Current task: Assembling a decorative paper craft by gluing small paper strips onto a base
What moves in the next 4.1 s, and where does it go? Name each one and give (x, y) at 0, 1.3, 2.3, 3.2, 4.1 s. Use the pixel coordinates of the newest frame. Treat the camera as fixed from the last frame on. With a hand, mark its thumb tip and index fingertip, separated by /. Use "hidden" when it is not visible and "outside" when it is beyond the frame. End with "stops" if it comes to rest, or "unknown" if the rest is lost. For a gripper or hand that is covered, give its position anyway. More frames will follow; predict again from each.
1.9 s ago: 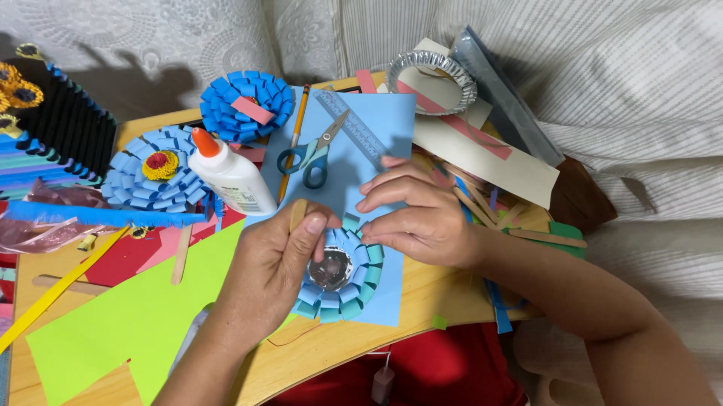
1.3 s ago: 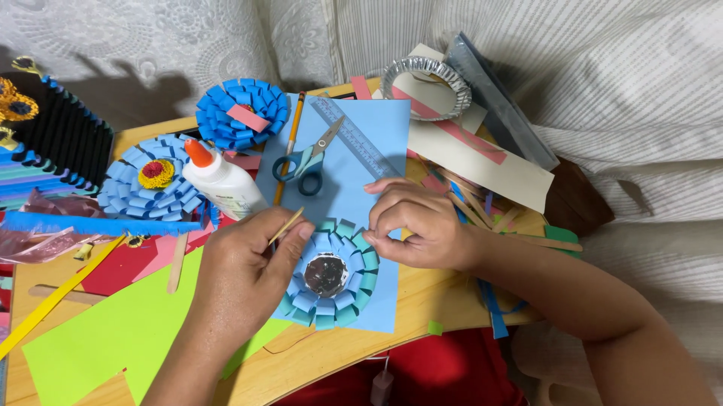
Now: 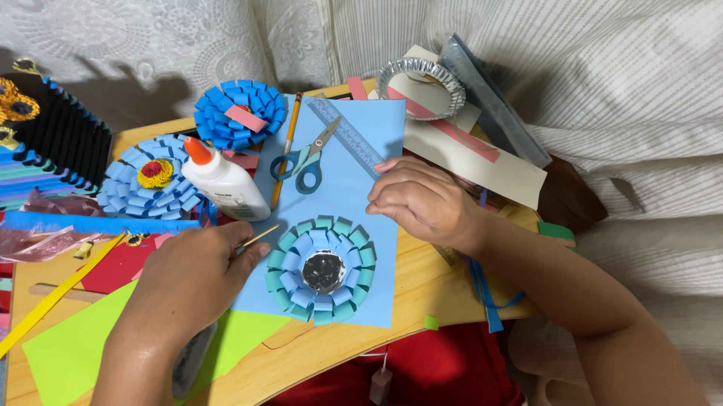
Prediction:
wooden craft stick: (255, 238) (262, 243) (264, 235) (268, 242) (284, 239)
left hand: (263, 247)/(250, 252) (285, 248)/(259, 271) (261, 248)/(267, 251) (268, 247)/(270, 248) (305, 241)/(276, 242)
right hand: (373, 206)/(374, 204) (367, 208)/(362, 207) (363, 205)/(360, 200) (357, 219)/(357, 222) (468, 89)/(456, 132)

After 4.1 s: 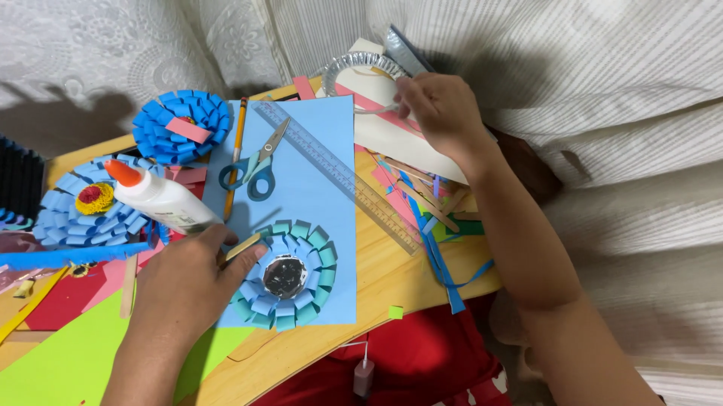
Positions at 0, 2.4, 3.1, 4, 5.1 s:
wooden craft stick: (239, 248) hidden (281, 206) (198, 265) hidden
long pink paper strip: (390, 115) (376, 118) (402, 146) (358, 116) (376, 113)
right hand: (405, 79)/(401, 122) (392, 121)/(389, 120) (397, 132)/(388, 130) (389, 138)/(357, 131) (390, 131)/(369, 110)

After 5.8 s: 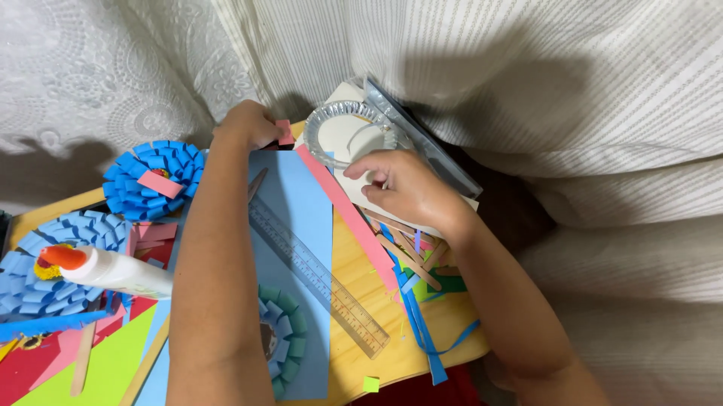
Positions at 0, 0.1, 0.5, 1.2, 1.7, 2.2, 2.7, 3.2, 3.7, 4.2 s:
short pink paper piece: (284, 132) (283, 130) (294, 145) (252, 288) (234, 331) (234, 323) (226, 328) (220, 340) (211, 347) (223, 354)
clear plastic ruler: (307, 268) (307, 268) (307, 268) (307, 268) (307, 268) (307, 268) (279, 284) (281, 286) (281, 296) (304, 301)
left hand: (282, 134)/(273, 127) (282, 129)/(278, 122) (299, 136)/(293, 133) (239, 266)/(240, 259) (257, 288)/(251, 263) (256, 286)/(250, 262) (240, 284)/(243, 263) (237, 289)/(240, 266) (238, 291)/(239, 274) (263, 308)/(251, 272)
right hand: (367, 187)/(347, 174) (365, 188)/(346, 175) (333, 179)/(333, 169) (279, 271)/(278, 247) (273, 287)/(276, 294) (308, 284)/(300, 242) (337, 282)/(315, 228) (342, 270)/(330, 224) (348, 271)/(315, 233) (368, 259)/(353, 254)

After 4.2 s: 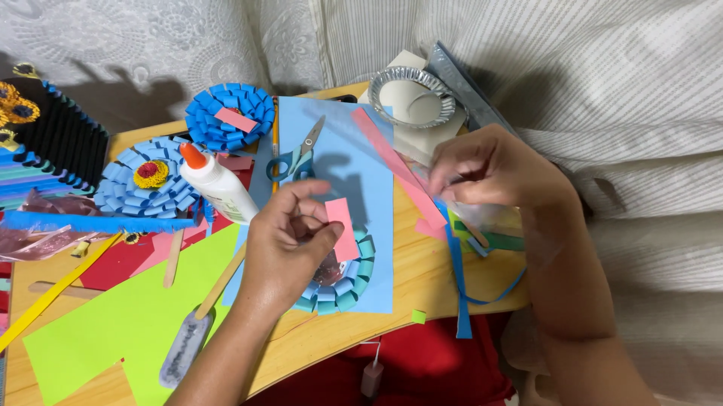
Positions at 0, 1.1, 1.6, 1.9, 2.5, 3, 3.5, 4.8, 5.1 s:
clear plastic ruler: (427, 180) (372, 134) (371, 136) (371, 137) (368, 137) (369, 136) (369, 133) stops
left hand: (337, 229)/(331, 196) (353, 240)/(351, 227) (349, 245)/(353, 232) (350, 246)/(354, 233) (357, 254)/(358, 237) (356, 254)/(359, 236) (349, 240)/(358, 233) stops
right hand: (437, 195)/(425, 189) (373, 203)/(362, 145) (375, 207)/(363, 149) (374, 209)/(362, 153) (376, 213)/(362, 153) stops

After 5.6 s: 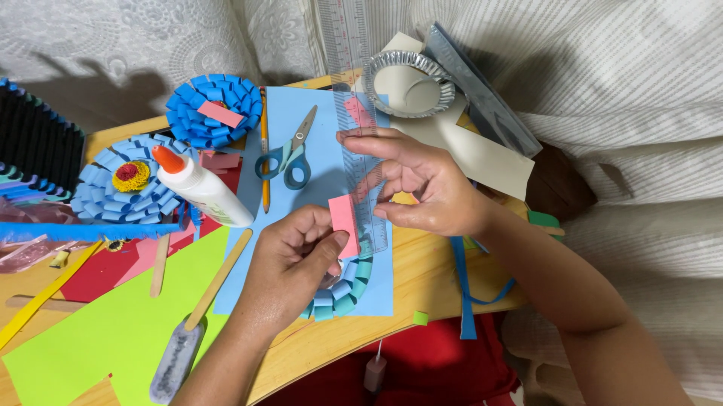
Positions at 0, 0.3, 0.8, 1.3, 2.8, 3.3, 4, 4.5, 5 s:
short pink paper piece: (345, 226) (345, 227) (343, 226) (327, 209) (344, 176) (338, 235) (345, 257) (344, 219) (334, 211)
clear plastic ruler: (355, 124) (354, 124) (367, 120) (388, 173) (374, 166) stops
white glue bottle with orange cap: (206, 192) (206, 192) (206, 192) (206, 192) (198, 180) (272, 178) (313, 197) (204, 172) (188, 160)
left hand: (341, 239)/(353, 233) (341, 241)/(354, 235) (338, 237)/(349, 233) (324, 221)/(329, 226) (240, 196)/(175, 152) (289, 179)/(298, 163) (301, 194)/(309, 173) (191, 161)/(208, 155) (225, 174)/(205, 158)
right hand: (373, 212)/(350, 145) (374, 211)/(351, 144) (384, 187)/(364, 135) (401, 184)/(400, 171) (352, 182)/(358, 174) (370, 184)/(348, 211) (353, 217)/(344, 225) (350, 218)/(343, 211) (344, 220)/(332, 206)

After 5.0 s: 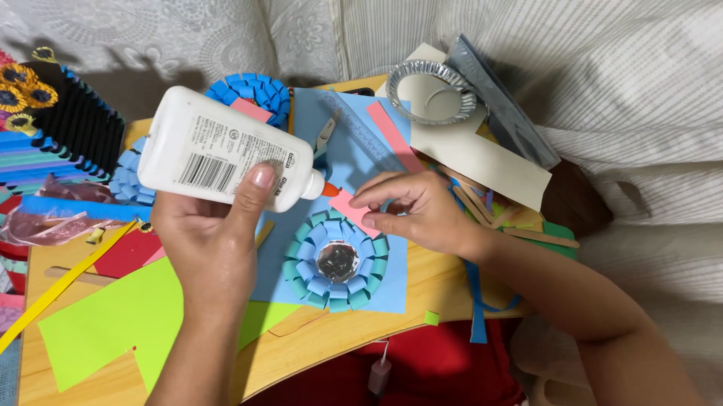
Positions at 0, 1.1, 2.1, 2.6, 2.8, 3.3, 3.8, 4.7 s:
short pink paper piece: (356, 212) (357, 213) (355, 215) (353, 217) (353, 217) (353, 216) (356, 213) (363, 190)
white glue bottle with orange cap: (232, 153) (196, 150) (241, 159) (245, 159) (246, 159) (247, 160) (244, 158) (225, 159)
left hand: (263, 168)/(244, 153) (213, 153)/(195, 136) (266, 167)/(248, 155) (273, 168)/(253, 155) (274, 168)/(254, 158) (275, 170)/(256, 157) (273, 170)/(254, 154) (251, 165)/(233, 153)
right hand: (364, 220)/(354, 207) (363, 221)/(348, 204) (364, 224)/(347, 206) (364, 225)/(346, 209) (363, 224)/(345, 209) (364, 225)/(345, 209) (365, 222)/(349, 206) (371, 211)/(357, 182)

